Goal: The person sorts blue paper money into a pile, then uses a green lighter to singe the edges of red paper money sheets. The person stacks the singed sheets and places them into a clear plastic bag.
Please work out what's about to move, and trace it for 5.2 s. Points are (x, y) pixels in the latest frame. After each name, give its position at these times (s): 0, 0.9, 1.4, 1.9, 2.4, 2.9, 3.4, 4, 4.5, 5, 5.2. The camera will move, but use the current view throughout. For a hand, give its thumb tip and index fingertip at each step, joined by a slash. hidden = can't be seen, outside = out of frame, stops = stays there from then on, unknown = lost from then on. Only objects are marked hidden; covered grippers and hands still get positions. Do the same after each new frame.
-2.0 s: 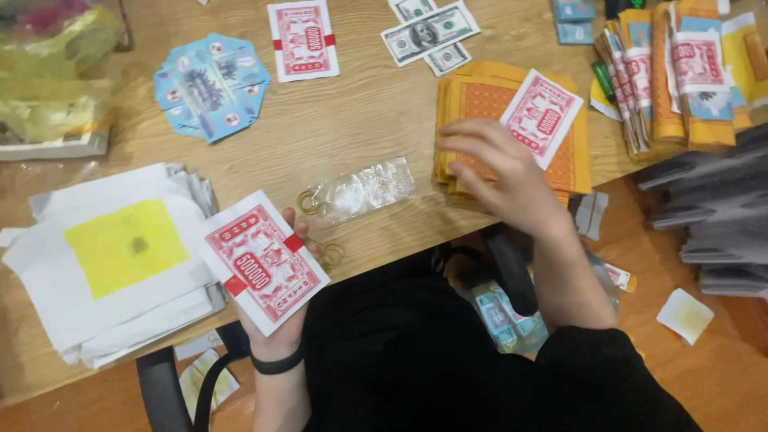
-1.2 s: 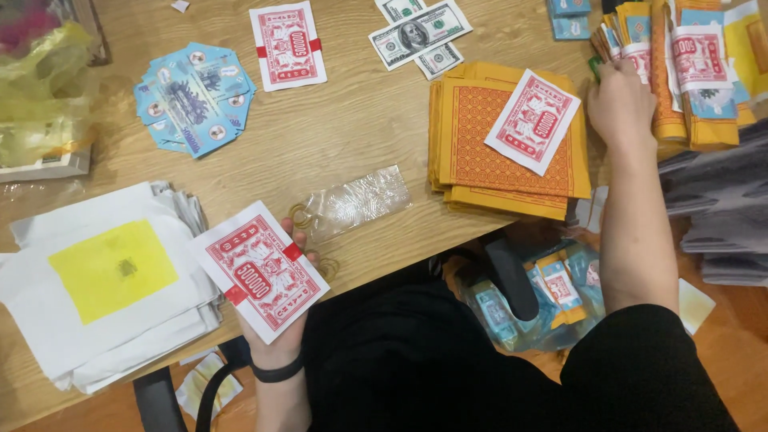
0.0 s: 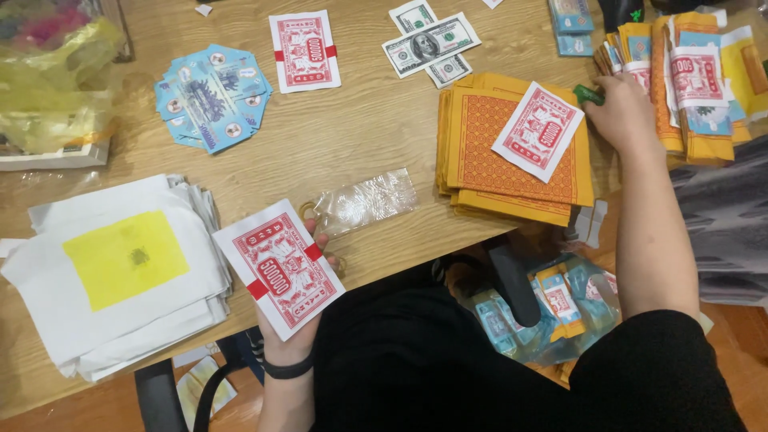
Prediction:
green lighter: (588, 95) (359, 185) (221, 300) (216, 255) (207, 286) (207, 321) (240, 263) (228, 276) (231, 268) (216, 317) (233, 302)
thick stack of red paper money: (280, 269) (303, 234) (322, 220) (292, 236) (307, 234) (316, 229) (309, 229) (312, 232) (320, 225) (325, 224) (333, 232)
left hand: (255, 260)/(288, 221) (266, 249)/(311, 177) (269, 214)/(312, 182) (255, 206)/(300, 173) (241, 215)/(291, 178) (323, 191)/(323, 170) (247, 222)/(294, 181) (277, 220)/(325, 195) (270, 247)/(311, 226) (264, 259)/(305, 235) (260, 261)/(300, 235)
right hand: (584, 104)/(596, 80) (387, 189)/(375, 158) (284, 252)/(276, 254) (290, 238)/(271, 216) (280, 255)/(267, 248) (290, 274)/(272, 263) (295, 257)/(286, 241) (299, 254)/(278, 243) (286, 262)/(281, 244) (287, 263)/(277, 263) (289, 258)/(285, 259)

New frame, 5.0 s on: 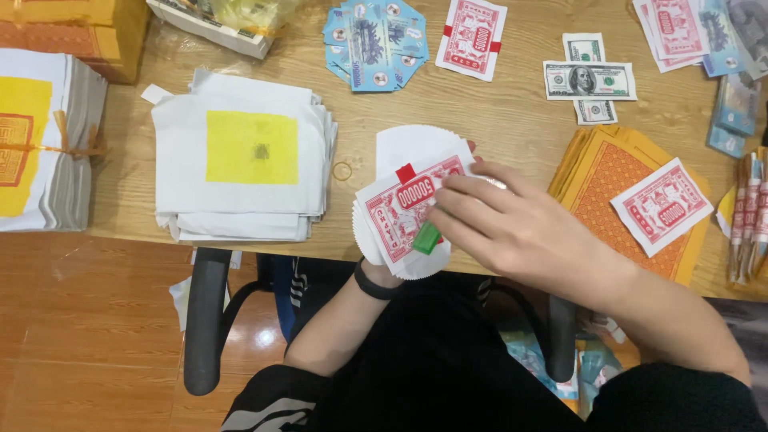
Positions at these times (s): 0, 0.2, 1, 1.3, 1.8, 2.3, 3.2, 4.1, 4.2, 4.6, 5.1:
green lighter: (427, 236) (408, 230) (409, 232) (395, 194) (410, 237) (416, 181) (431, 224) (402, 233) (395, 218) (420, 196) (404, 207)
left hand: (346, 207)/(392, 203) (342, 207)/(388, 201) (338, 210)/(384, 203) (332, 215)/(380, 206) (339, 205)/(387, 197) (338, 202)/(387, 192) (324, 195)/(373, 180) (319, 195)/(368, 178) stops
right hand: (440, 220)/(431, 216) (423, 216)/(419, 215) (426, 222)/(415, 209) (401, 210)/(410, 193) (415, 219)/(417, 219) (421, 202)/(421, 184) (451, 220)/(429, 207) (418, 221)/(412, 216) (423, 219)/(415, 212) (433, 212)/(429, 192) (419, 214)/(420, 204)

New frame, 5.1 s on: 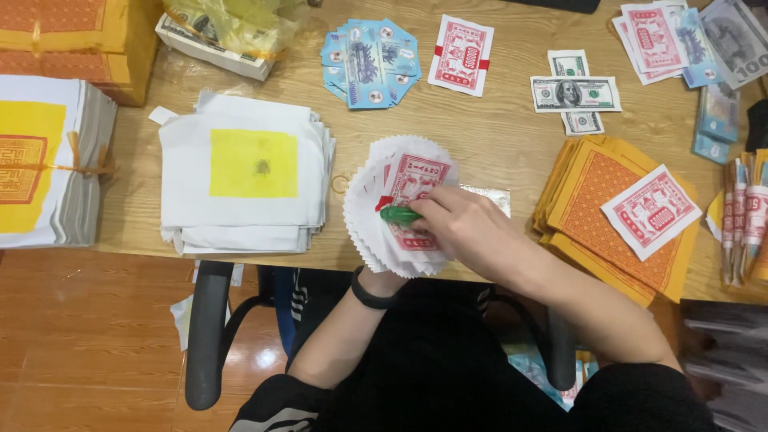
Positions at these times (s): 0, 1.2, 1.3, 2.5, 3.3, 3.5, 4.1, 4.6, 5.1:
green lighter: (400, 215) (406, 217) (417, 235) (412, 191) (461, 192) (463, 182) hidden hidden hidden
thick stack of red paper money: (402, 206) (404, 202) (402, 201) (415, 180) (338, 156) (375, 162) (402, 158) (420, 175) (422, 182)
left hand: (317, 213)/(365, 192) (315, 212)/(362, 189) (316, 212)/(362, 187) (328, 185)/(388, 146) (316, 171)/(288, 156) (358, 176)/(330, 161) (386, 182)/(369, 159) (405, 192)/(397, 175) (410, 197)/(402, 183)
right hand: (415, 221)/(415, 211) (424, 211)/(421, 202) (423, 221)/(419, 213) (406, 211)/(411, 189) (462, 203)/(464, 189) (470, 177)/(475, 153) (462, 174)/(497, 120) (443, 159)/(452, 112) (446, 138)/(457, 133)

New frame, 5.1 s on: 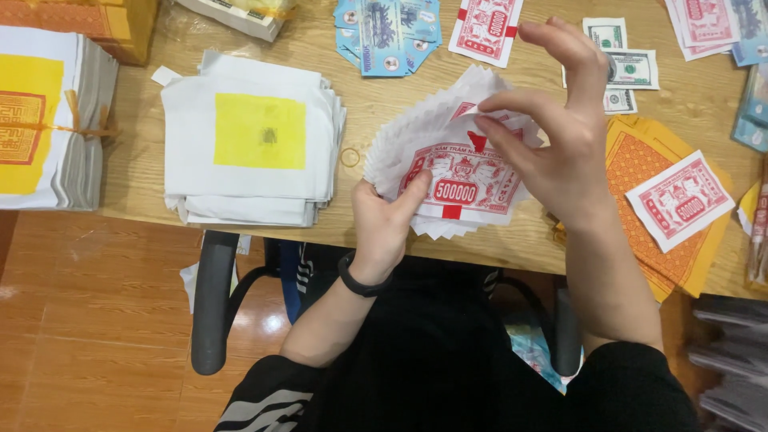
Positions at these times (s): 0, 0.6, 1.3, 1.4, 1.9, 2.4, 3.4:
thick stack of red paper money: (450, 156) (429, 173) (433, 189) stops
thin batch of red paper money with red band: hidden (446, 186) (459, 157) (471, 154) (527, 89) (538, 77) (516, 85)
left hand: (428, 173)/(420, 157) (416, 176)/(365, 132) (437, 143)/(429, 141) (446, 140)/(439, 138) (490, 105)/(483, 74) (501, 78)/(507, 54) (490, 83)/(505, 56)
right hand: (474, 108)/(487, 103) (474, 170)/(469, 119) (528, 142)/(533, 77) (495, 162)/(500, 123) (535, 104)/(540, 92) (548, 95)/(555, 72) (526, 98)/(534, 68)

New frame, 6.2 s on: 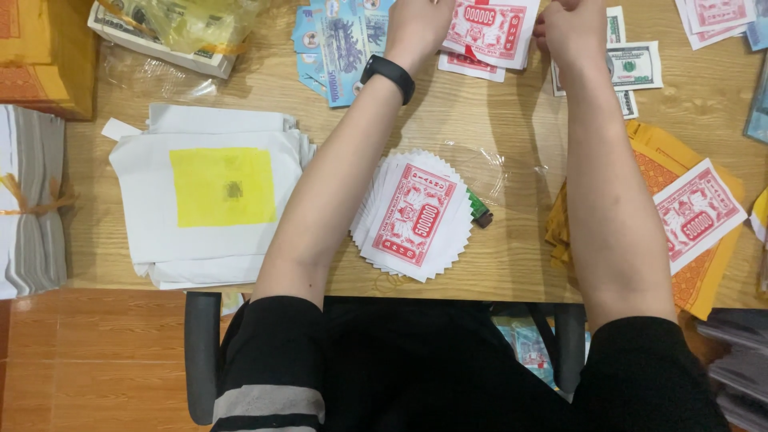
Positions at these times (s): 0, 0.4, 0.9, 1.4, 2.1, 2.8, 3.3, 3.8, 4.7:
thin batch of red paper money with red band: (490, 29) (486, 34) (490, 30) (456, 79) stops
thin batch of red paper money: hidden hidden hidden hidden hidden (408, 233) (408, 264) (438, 234) (379, 201)
left hand: outside (465, 24)/(482, 10) (456, 38)/(461, 30) (434, 235)/(428, 244) (421, 251)/(427, 245) (422, 251)/(429, 246) (404, 256)/(366, 196) (427, 245)/(435, 244) (369, 208)/(361, 183)
right hand: (555, 15)/(542, 7) (504, 29)/outside (505, 47)/(504, 32) (500, 73)/(482, 71) (420, 175)/(373, 170) (394, 207)/(391, 201) (438, 212)/(398, 171) (440, 167)/(405, 102) (429, 203)/(394, 159)

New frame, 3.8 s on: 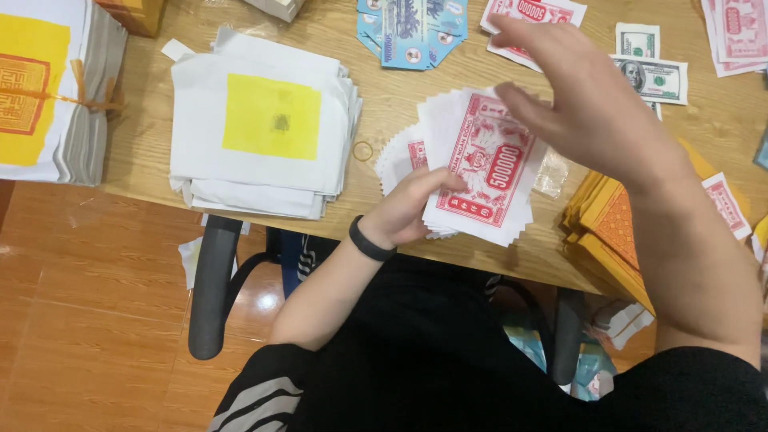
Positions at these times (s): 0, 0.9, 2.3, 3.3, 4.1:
thick stack of red paper money: (410, 166) (410, 166) (410, 166) (436, 176) (473, 141)
thin batch of red paper money: (486, 162) (434, 129) (538, 19) (532, 31) (532, 31)
left hand: (466, 184)/(473, 184) (417, 142)/(418, 114) (385, 127)/(377, 107) (455, 205)/(463, 194) (418, 172)/(373, 134)
right hand: (504, 91)/(489, 20) (470, 151)/(447, 103) (573, 48)/(575, 53) (449, 134)/(447, 117) (490, 153)/(489, 117)

